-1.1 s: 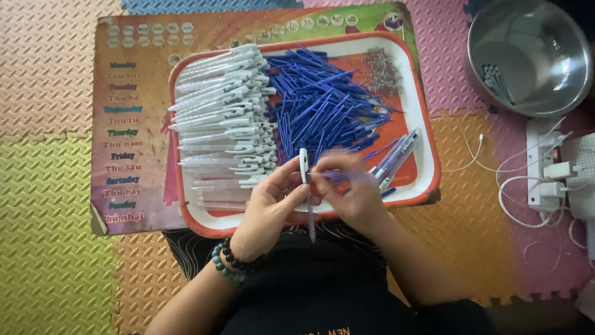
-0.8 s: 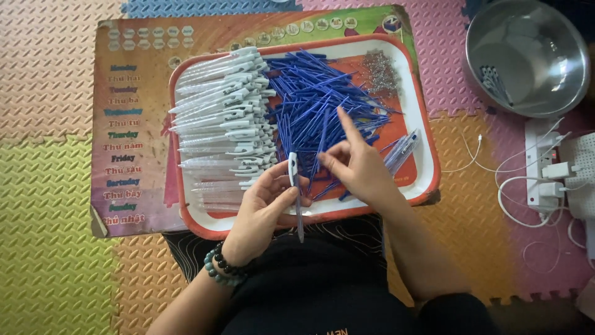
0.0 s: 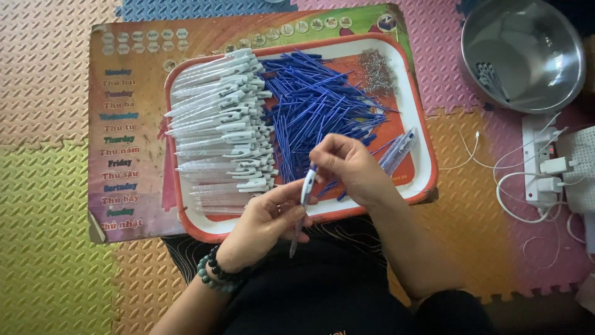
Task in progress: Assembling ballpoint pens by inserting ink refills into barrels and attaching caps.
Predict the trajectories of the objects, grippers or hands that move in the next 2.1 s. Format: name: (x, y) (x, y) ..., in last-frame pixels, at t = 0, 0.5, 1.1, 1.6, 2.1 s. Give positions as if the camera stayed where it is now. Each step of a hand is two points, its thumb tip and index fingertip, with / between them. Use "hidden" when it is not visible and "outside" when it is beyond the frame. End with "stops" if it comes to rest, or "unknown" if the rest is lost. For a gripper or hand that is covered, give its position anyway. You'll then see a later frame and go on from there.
right hand: (310, 154)/(311, 160) (311, 154)/(322, 161) (319, 147)/(309, 145) (312, 151)/(303, 148) (310, 153)/(302, 146)

